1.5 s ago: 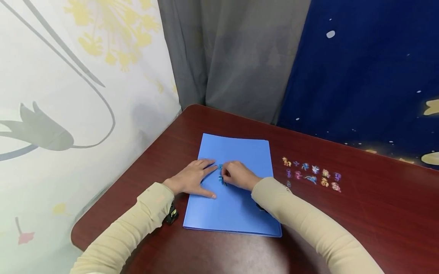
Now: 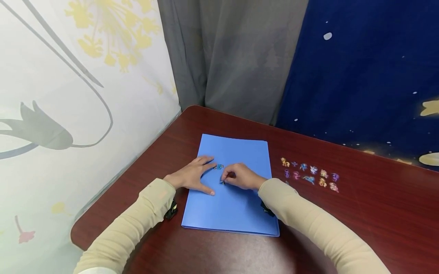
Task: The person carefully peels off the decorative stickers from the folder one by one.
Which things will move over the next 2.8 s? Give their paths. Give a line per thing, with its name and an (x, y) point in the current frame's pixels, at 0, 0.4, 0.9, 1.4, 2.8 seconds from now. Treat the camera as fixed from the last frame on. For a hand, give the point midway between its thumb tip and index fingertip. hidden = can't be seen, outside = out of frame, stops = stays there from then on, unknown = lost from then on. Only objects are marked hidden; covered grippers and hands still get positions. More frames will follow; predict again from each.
larger blue pony sticker: (223, 181) (231, 181) (263, 183) (289, 182) (298, 187)
right hand: (219, 182) (226, 177) (259, 180) (289, 180) (298, 191)

